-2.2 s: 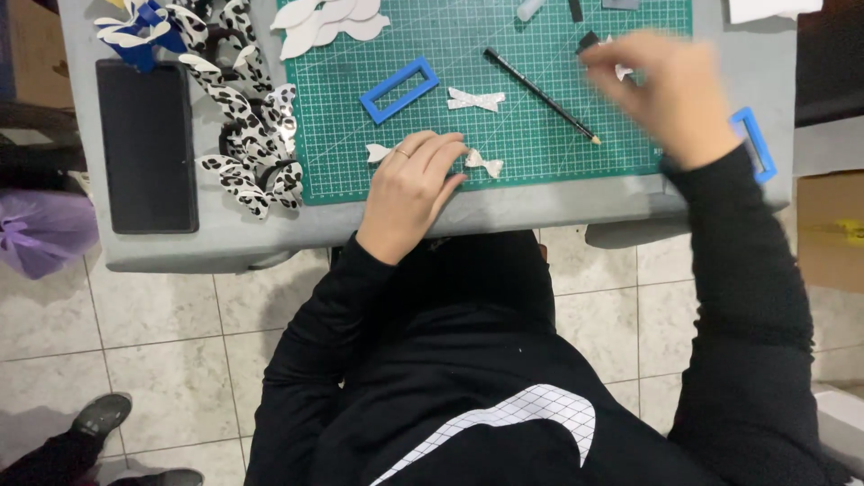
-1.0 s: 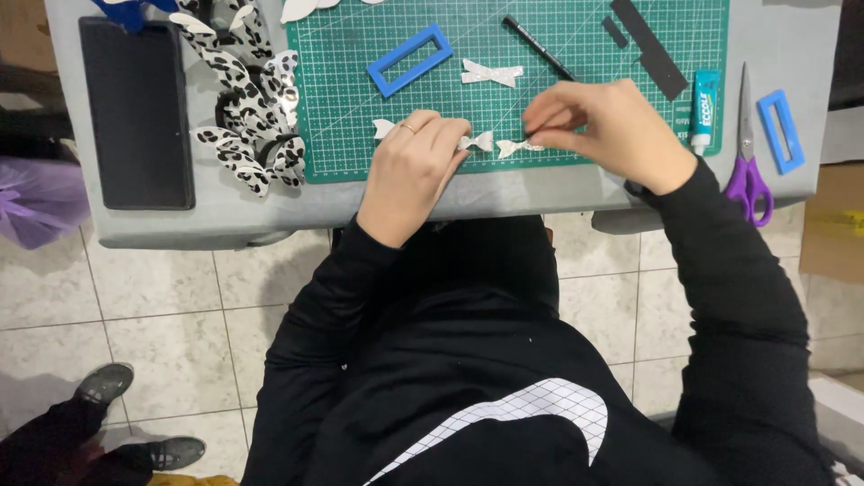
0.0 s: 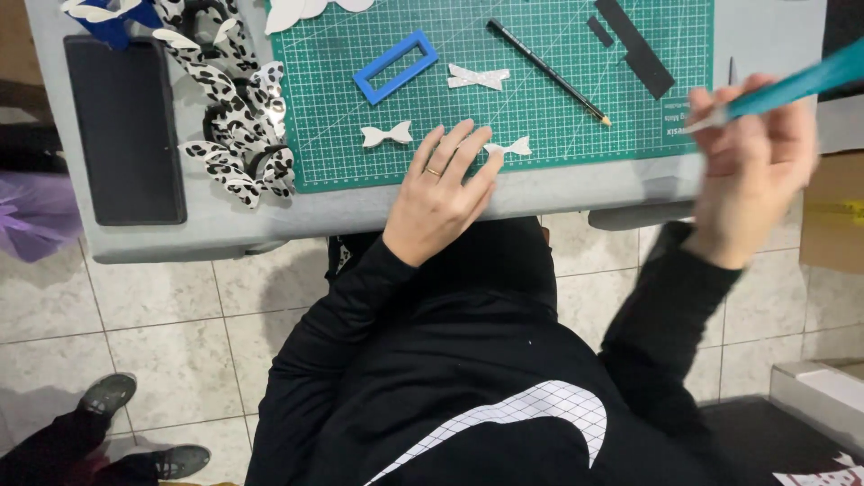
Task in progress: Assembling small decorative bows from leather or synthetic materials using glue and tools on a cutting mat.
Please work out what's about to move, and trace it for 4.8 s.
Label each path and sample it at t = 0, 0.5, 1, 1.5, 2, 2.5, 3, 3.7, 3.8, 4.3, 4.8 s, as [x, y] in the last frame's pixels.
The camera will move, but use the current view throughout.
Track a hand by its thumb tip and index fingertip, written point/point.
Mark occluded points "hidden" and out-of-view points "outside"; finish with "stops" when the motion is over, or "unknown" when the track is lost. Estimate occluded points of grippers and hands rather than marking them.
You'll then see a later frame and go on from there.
teal glue tube: [790, 89] [611, 113] [576, 126] [573, 127] [573, 127] [573, 127] [573, 126] [575, 128] [577, 127] [554, 152] [647, 123]
right hand: [734, 110]/[746, 85] [615, 113]/[630, 91] [605, 116]/[595, 109] [596, 117]/[589, 117] [595, 115]/[588, 114] [595, 115]/[588, 115] [593, 115]/[587, 118] [597, 118]/[591, 118] [598, 118]/[592, 118] [559, 141]/[570, 143] [673, 110]/[673, 107]

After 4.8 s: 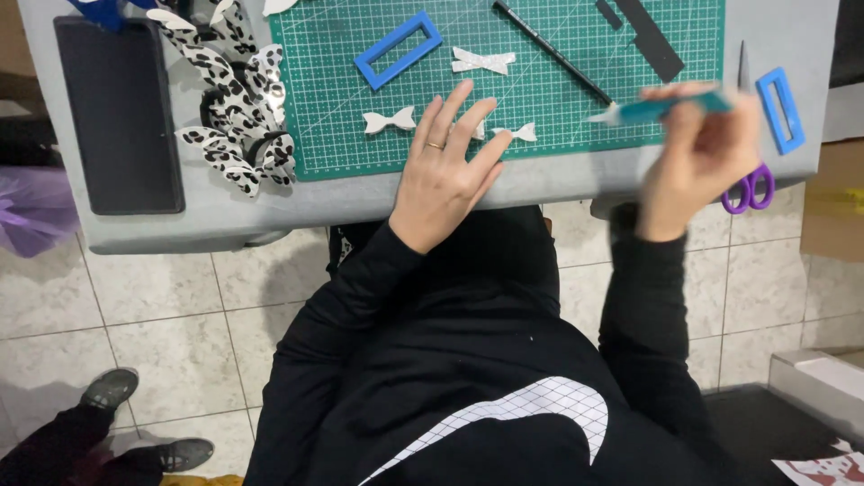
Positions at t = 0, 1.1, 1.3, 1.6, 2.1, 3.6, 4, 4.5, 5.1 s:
small white bow piece: [514, 134] [434, 131] [450, 121] [482, 121] [485, 131] [476, 133] stops
teal glue tube: [661, 108] [711, 99] stops
left hand: [501, 167]/[506, 138] [432, 136]/[422, 131] [428, 125]/[417, 118] [460, 121]/[448, 114] [471, 124]/[455, 119] [469, 150]/[462, 123] [465, 144]/[463, 127] [466, 138]/[464, 127] [464, 142]/[462, 134]
right hand: [688, 94]/[687, 91] [511, 135]/[520, 109] [482, 147]/[489, 111] [504, 146]/[521, 104] [501, 133]/[509, 122] [486, 141]/[494, 124] stops

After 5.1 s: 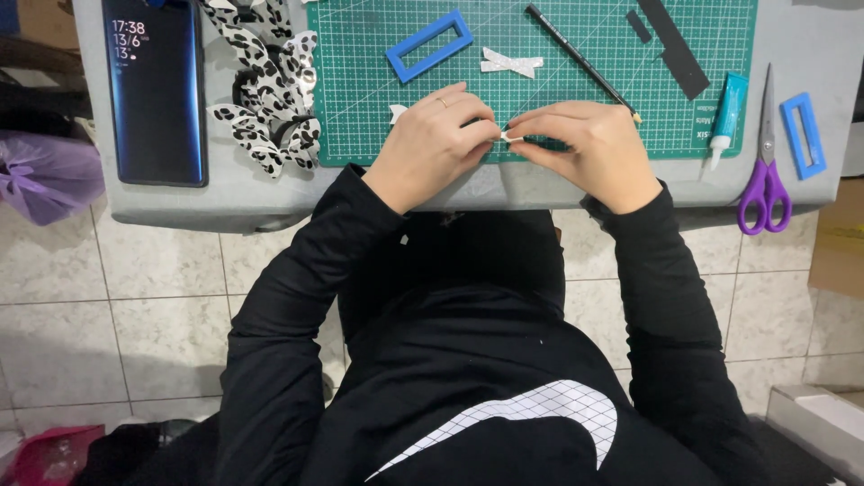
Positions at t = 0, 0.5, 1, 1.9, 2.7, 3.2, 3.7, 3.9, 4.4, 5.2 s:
left hand: [491, 144]/[490, 135] [490, 141]/[491, 134] [487, 139]/[493, 131] [481, 151]/[494, 133] [476, 165]/[498, 132] stops
right hand: [512, 147]/[517, 131] [515, 148]/[512, 133] [513, 146]/[514, 133] [521, 156]/[512, 138] [536, 165]/[514, 140] stops

